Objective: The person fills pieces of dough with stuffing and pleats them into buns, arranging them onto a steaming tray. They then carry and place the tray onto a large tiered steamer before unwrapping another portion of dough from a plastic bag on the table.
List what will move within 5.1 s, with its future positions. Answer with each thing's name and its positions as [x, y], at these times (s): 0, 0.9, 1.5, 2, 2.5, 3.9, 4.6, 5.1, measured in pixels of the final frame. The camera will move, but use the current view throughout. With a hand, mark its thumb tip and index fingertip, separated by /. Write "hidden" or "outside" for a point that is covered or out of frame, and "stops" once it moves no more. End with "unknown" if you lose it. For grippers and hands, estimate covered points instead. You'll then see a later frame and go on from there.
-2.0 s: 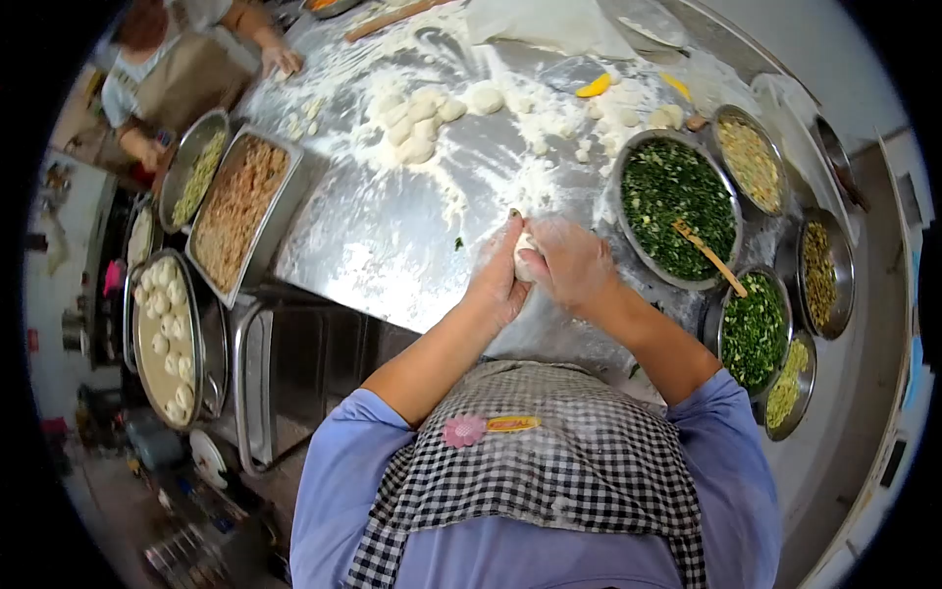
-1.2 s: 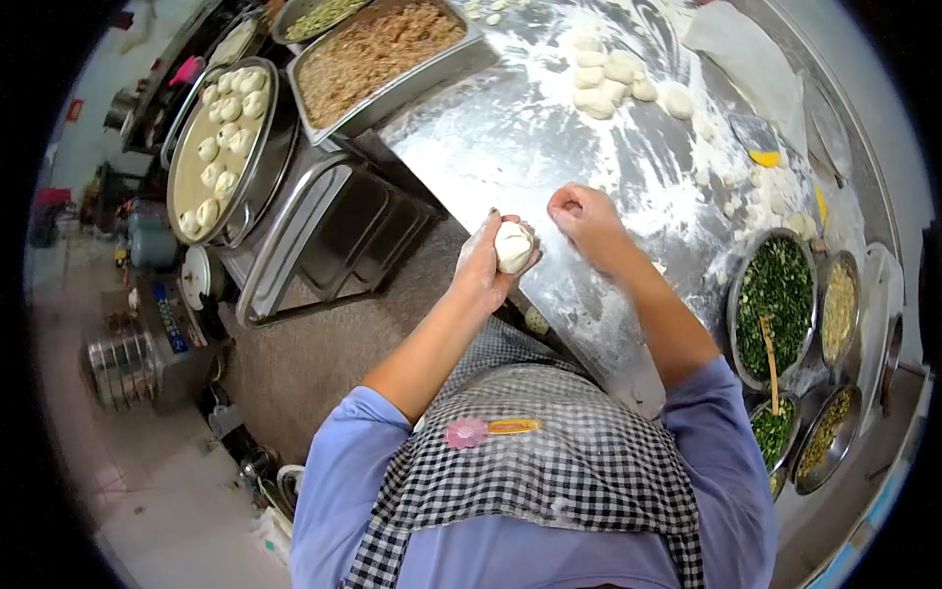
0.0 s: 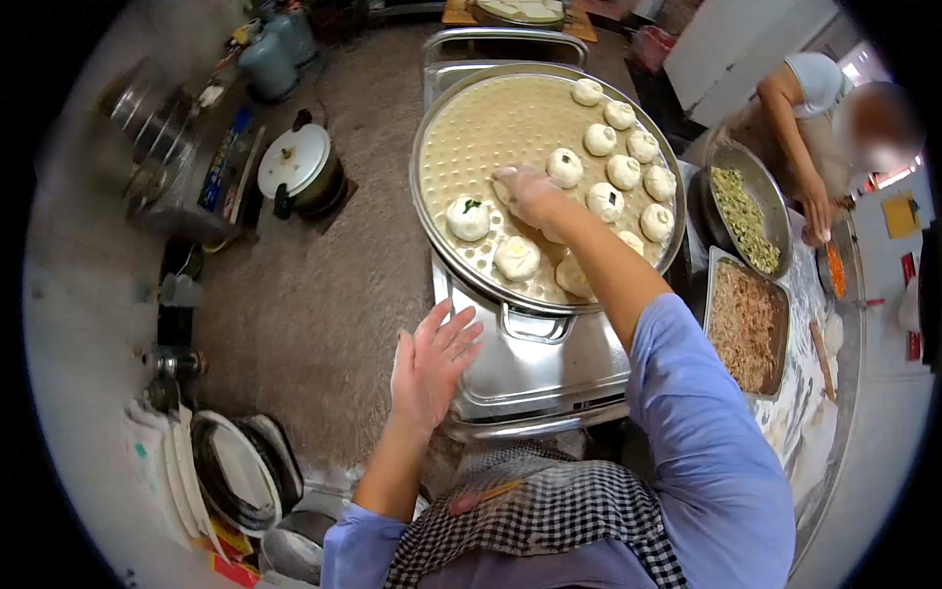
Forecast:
white pleated bun: [506, 188] [633, 231] stops
dough piece for vegetable bun: [761, 465] [761, 465] [728, 495] [725, 489] [721, 484] [735, 574] [723, 569] [718, 575]
left hand: [400, 329]/[446, 303] [750, 479]/[761, 476] [721, 506]/[738, 491] [718, 513]/[740, 488] [727, 482]/[726, 471] [728, 586]/[733, 578] [719, 573]/[725, 566] [716, 577]/[726, 571]
right hand: [502, 197]/[499, 177] [690, 565]/[687, 562] [711, 560]/[708, 557] [697, 567]/[696, 562] [708, 542]/[702, 540] outside outside outside

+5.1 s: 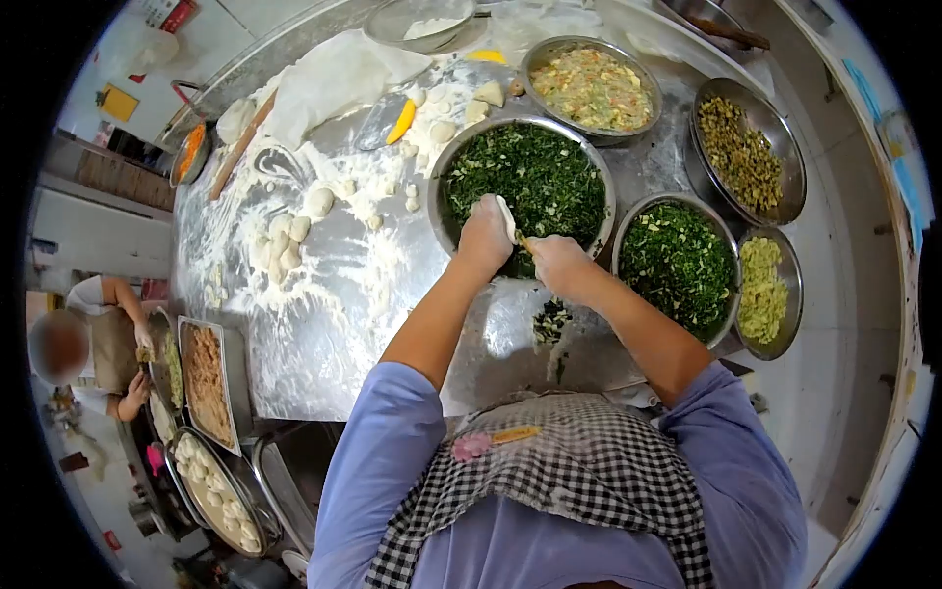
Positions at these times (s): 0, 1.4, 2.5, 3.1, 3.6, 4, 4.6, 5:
dough piece for vegetable bun: [503, 219] [479, 209] [447, 208] [450, 213] [440, 263] [394, 303] [342, 374] [340, 395]
wooden filling spatula: [527, 243] [532, 219] [536, 218] [516, 199] [579, 219] stops
left hand: [507, 224]/[493, 207] [505, 221]/[484, 193] [449, 233]/[456, 192] [462, 220]/[462, 192] [469, 310]/[435, 216] [418, 322]/[403, 288] [286, 373]/[314, 356] [307, 381]/[334, 378]
right hand: [537, 256]/[530, 252] [563, 251]/[543, 238] [541, 233]/[528, 231] [564, 219]/[538, 201] [461, 268]/[450, 248] [403, 333]/[380, 326] [302, 378]/[306, 368] [330, 426]/[312, 411]

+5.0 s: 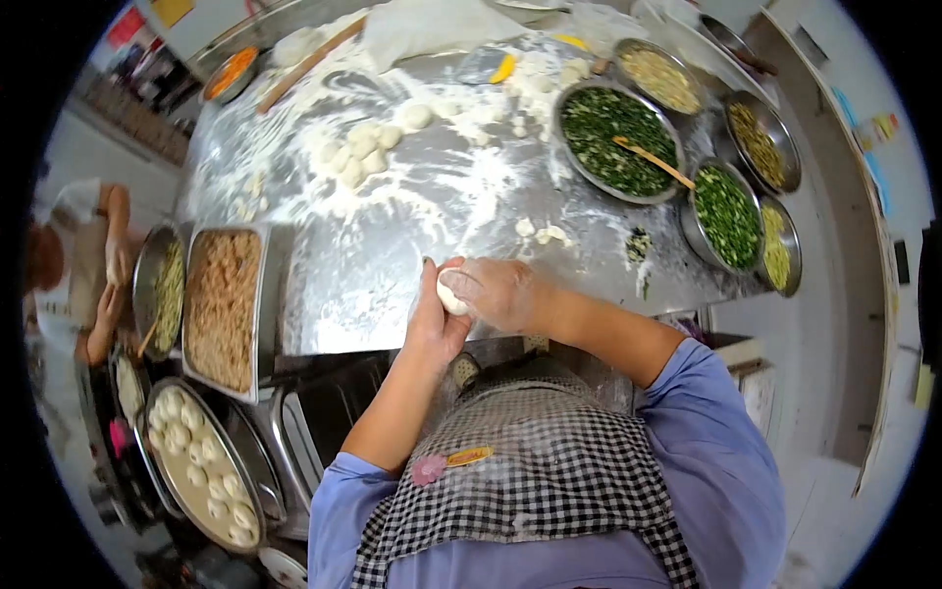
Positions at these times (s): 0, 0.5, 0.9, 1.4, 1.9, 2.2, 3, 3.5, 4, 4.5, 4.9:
dough piece for vegetable bun: [453, 290] [505, 284] [500, 274] [461, 248] [270, 449] [214, 528] stops
dough piece for meat bun: [417, 116] [417, 116] [417, 116] [417, 116] [417, 116] [417, 116] [417, 116] [417, 116] [406, 163] [411, 260] [405, 243]
left hand: [426, 262]/[462, 261] [487, 251]/[513, 258] [483, 244]/[505, 247] [429, 231]/[453, 226] [242, 461]/[245, 434] [269, 581]/[264, 559] [198, 510]/[195, 476] [394, 150]/[390, 131] [410, 161]/[416, 146] [422, 253]/[424, 236] [416, 237]/[394, 208]
right hand: [468, 307]/[456, 281] [591, 196]/[584, 189] [635, 147]/[634, 144] [474, 245]/[473, 238] [274, 470]/[242, 466] [213, 536]/[208, 532] [294, 423]/[302, 416] [569, 303]/[570, 306] [658, 167]/[662, 161] [541, 183]/[537, 174] [443, 160]/[447, 157]

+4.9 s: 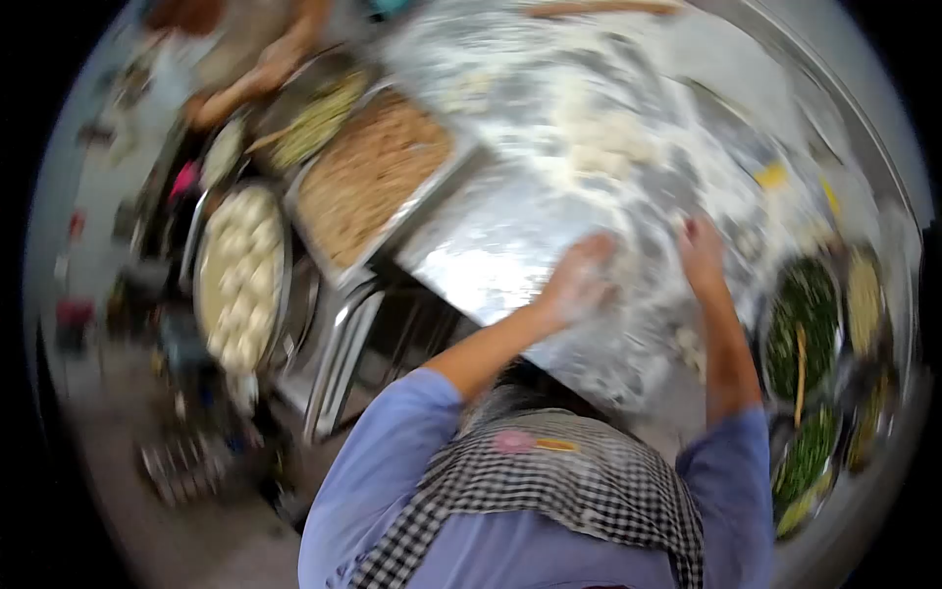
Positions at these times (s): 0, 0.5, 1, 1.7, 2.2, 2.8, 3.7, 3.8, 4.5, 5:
dough piece for meat bun: [596, 275] [564, 301] [568, 283] [564, 303] [577, 280] [561, 296] [313, 285] [305, 280] [314, 269] [289, 212]
wooden filling spatula: [801, 374] [801, 374] [801, 374] [802, 363] [786, 450] [731, 398] [402, 199] [396, 203] [378, 226] [305, 198]
left hand: [609, 279]/[613, 237] [568, 308]/[587, 281] [522, 239]/[522, 210] [600, 323]/[604, 272] [613, 297]/[616, 247] [566, 293]/[547, 289] [315, 276]/[323, 266] [311, 272]/[317, 264] [330, 272]/[314, 255] [303, 206]/[281, 188]
right hand: [680, 226]/[683, 225] [568, 297]/[565, 290] [583, 298]/[580, 291] [804, 388]/[803, 390] [783, 487]/[795, 465] [717, 424]/[726, 412] [399, 200]/[400, 193] [385, 206]/[386, 200] [370, 221]/[371, 223] [320, 205]/[292, 195]

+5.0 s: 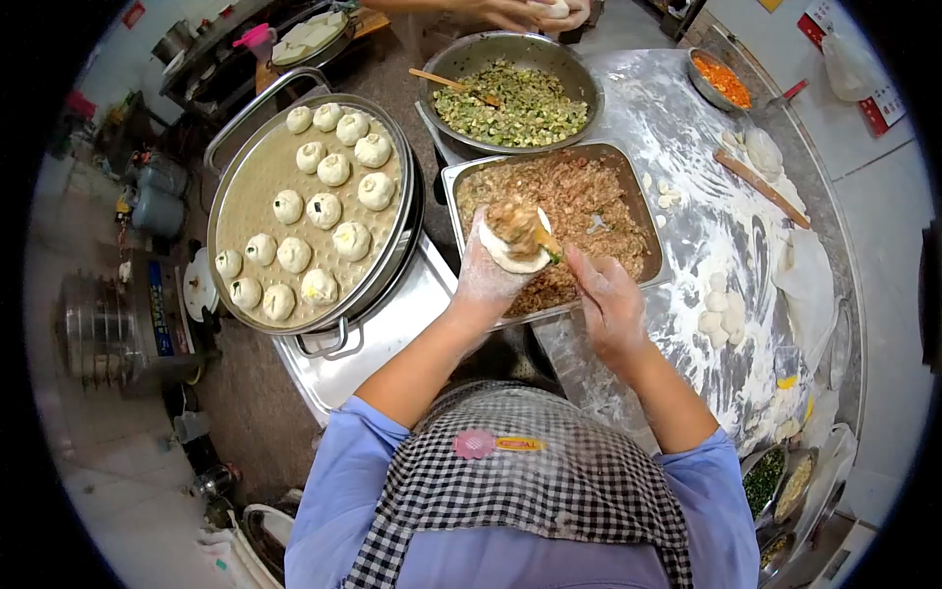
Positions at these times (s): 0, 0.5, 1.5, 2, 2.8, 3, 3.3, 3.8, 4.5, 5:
dough piece for meat bun: [515, 241] [493, 247] [445, 286] [475, 273] [528, 283] [509, 280] [497, 280] [504, 297] [479, 299] [327, 278]
wooden filling spatula: [548, 244] [530, 255] [530, 286] [486, 274] [565, 233] [483, 258] [483, 300] [541, 268] [377, 350] [251, 225]
left hand: [552, 260]/[520, 205] [526, 279]/[506, 222] [469, 306]/[454, 266] [498, 306]/[493, 248] [555, 328]/[544, 226] [540, 329]/[531, 251] [524, 322]/[524, 260] [524, 323]/[536, 280] [471, 330]/[481, 260] [310, 251]/[331, 257]
right hand: [584, 283]/[567, 250] [629, 273]/[594, 252] [573, 295]/[553, 285] [575, 297]/[544, 271] [547, 287]/[550, 244] [572, 289]/[557, 238] [591, 302]/[556, 282] [552, 326]/[554, 284] [490, 305]/[478, 286] [361, 235]/[343, 215]

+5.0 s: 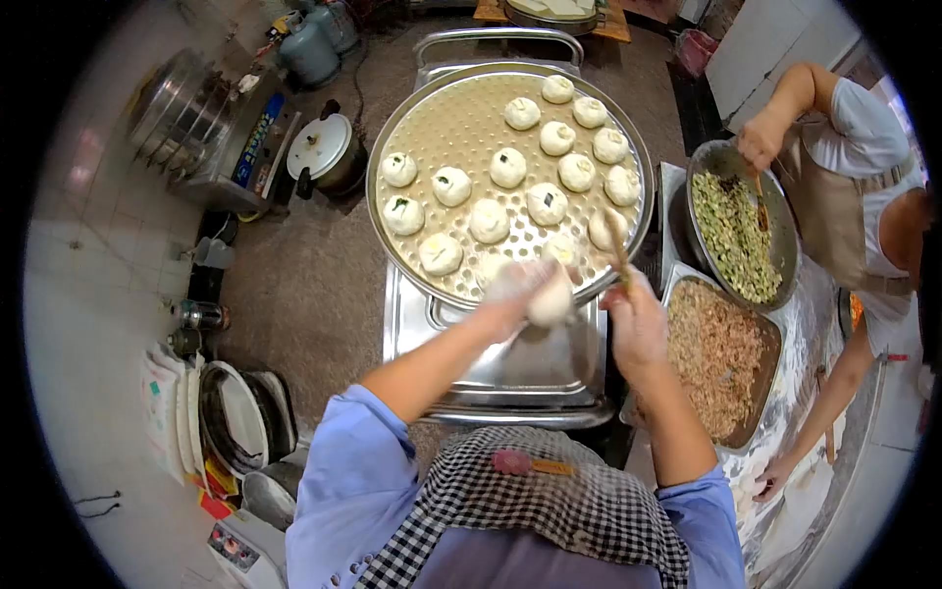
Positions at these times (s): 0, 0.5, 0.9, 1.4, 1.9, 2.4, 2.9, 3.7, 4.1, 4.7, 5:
dough piece for meat bun: [549, 297] [461, 141] stops
dough piece for meat bun: hidden hidden hidden [741, 506] [681, 506] [670, 523] [665, 519] [648, 422] [649, 348] [699, 352] [728, 372]
small dough ball: hidden hidden hidden [747, 527] [750, 499] [746, 492] stops
wooden filling spatula: [618, 253] [657, 320] [696, 424] [673, 569] [757, 500] [688, 568] [683, 549] [721, 406] [700, 399] [727, 381] [738, 395]
left hand: [559, 264]/[565, 280] [448, 142]/[444, 127] [470, 99]/[474, 71] [734, 510]/[742, 505] [676, 517]/[692, 512] [659, 548]/[690, 523] [666, 521]/[667, 508] [635, 391]/[664, 396] [658, 347]/[666, 332] [716, 376]/[719, 339] [734, 403]/[745, 359]
right hand: [622, 295]/[615, 260] [651, 345]/[649, 333] [689, 446]/[691, 436] [662, 577]/[661, 568] [749, 500]/[754, 490] [682, 568]/[683, 559] [667, 559]/[667, 549] [720, 434]/[725, 420] [705, 413]/[703, 403] [728, 403]/[719, 384] [730, 432]/[747, 411]

